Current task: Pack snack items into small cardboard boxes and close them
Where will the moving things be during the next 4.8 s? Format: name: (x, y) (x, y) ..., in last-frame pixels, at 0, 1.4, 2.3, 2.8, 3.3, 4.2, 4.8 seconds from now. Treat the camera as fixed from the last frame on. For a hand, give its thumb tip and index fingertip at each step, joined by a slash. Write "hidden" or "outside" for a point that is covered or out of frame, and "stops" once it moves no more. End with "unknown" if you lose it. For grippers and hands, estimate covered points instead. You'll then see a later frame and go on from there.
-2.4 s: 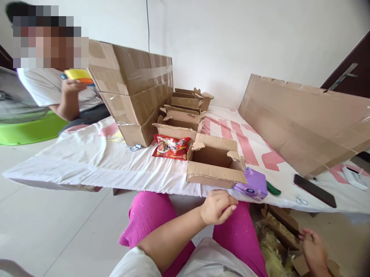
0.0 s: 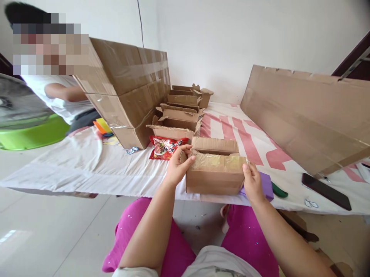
small open cardboard box: (214, 167) (207, 174) (212, 178) (209, 177) stops
left hand: (195, 156)/(192, 148) (190, 160)/(189, 156) (196, 167)/(196, 167) stops
right hand: (245, 164)/(239, 160) (208, 161)/(204, 162) (202, 163)/(202, 164) (227, 169)/(222, 169) (225, 173)/(220, 177) (223, 173)/(220, 179) (226, 177)/(219, 180)

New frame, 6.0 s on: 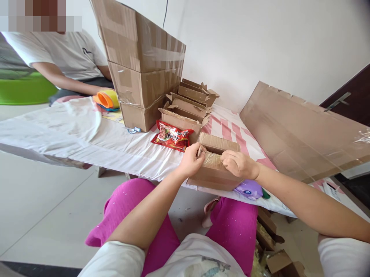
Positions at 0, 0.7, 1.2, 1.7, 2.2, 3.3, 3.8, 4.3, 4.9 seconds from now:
right hand: (226, 163)/(225, 169) (229, 164)/(224, 167) (226, 155)/(230, 157) (228, 161)/(229, 166) (233, 148)/(233, 148) (226, 161)/(227, 164) (225, 163)/(230, 162) (225, 170)/(224, 175) (221, 165)/(222, 169)

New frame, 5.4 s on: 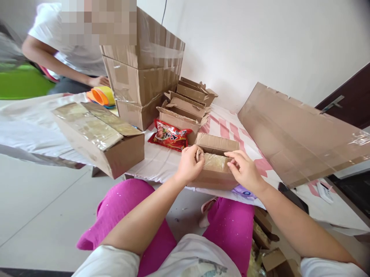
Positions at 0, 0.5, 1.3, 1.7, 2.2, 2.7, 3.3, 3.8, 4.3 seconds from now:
small open cardboard box: (214, 164) (217, 166) (220, 167) (218, 162) (218, 161) (221, 160) (193, 142) (183, 145) (180, 137)
left hand: (201, 155)/(201, 157) (202, 157)/(203, 158) (202, 157)/(203, 159) (198, 151)/(197, 152) (194, 148)/(191, 148) (200, 150)/(197, 151) (167, 136)/(163, 127) (188, 165)/(181, 170) (183, 154)/(180, 157)
right hand: (231, 161)/(225, 156) (223, 164)/(219, 168) (241, 147)/(242, 146) (277, 173)/(277, 169) (275, 208)/(273, 205) (261, 213)/(267, 204) (235, 195)/(233, 191) (201, 184)/(199, 186) (202, 185)/(198, 187)

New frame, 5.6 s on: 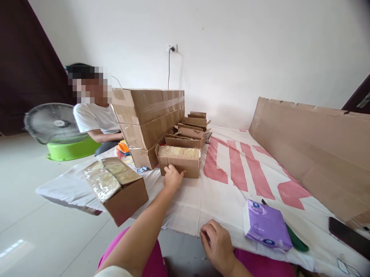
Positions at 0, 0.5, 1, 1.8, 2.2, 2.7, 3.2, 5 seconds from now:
small open cardboard box: (180, 158) (185, 149) stops
left hand: (184, 170)/(174, 168) (188, 169)/(183, 163) (209, 209)/(211, 202) (216, 211)/(214, 211) (220, 221)/(218, 214) (222, 218)/(219, 216) (219, 218)/(217, 218) (218, 227)/(217, 227)
right hand: (204, 232)/(202, 236) (204, 232)/(201, 232) (223, 216)/(220, 205) (224, 217)/(223, 205) (242, 243)/(243, 240) (329, 267)/(334, 270) outside outside

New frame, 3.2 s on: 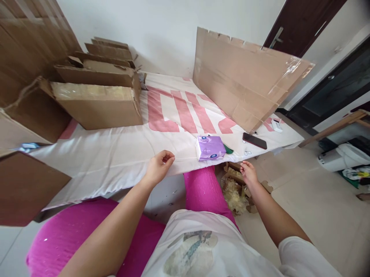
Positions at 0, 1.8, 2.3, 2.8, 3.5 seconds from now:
purple tissue pack: (210, 148) (210, 148) (210, 148) (210, 149) (180, 110)
left hand: (174, 158)/(173, 158) (176, 165)/(175, 166) (188, 169)/(186, 157) (206, 164)/(194, 138) unknown
right hand: (240, 162)/(244, 163) (235, 186)/(236, 183) unknown

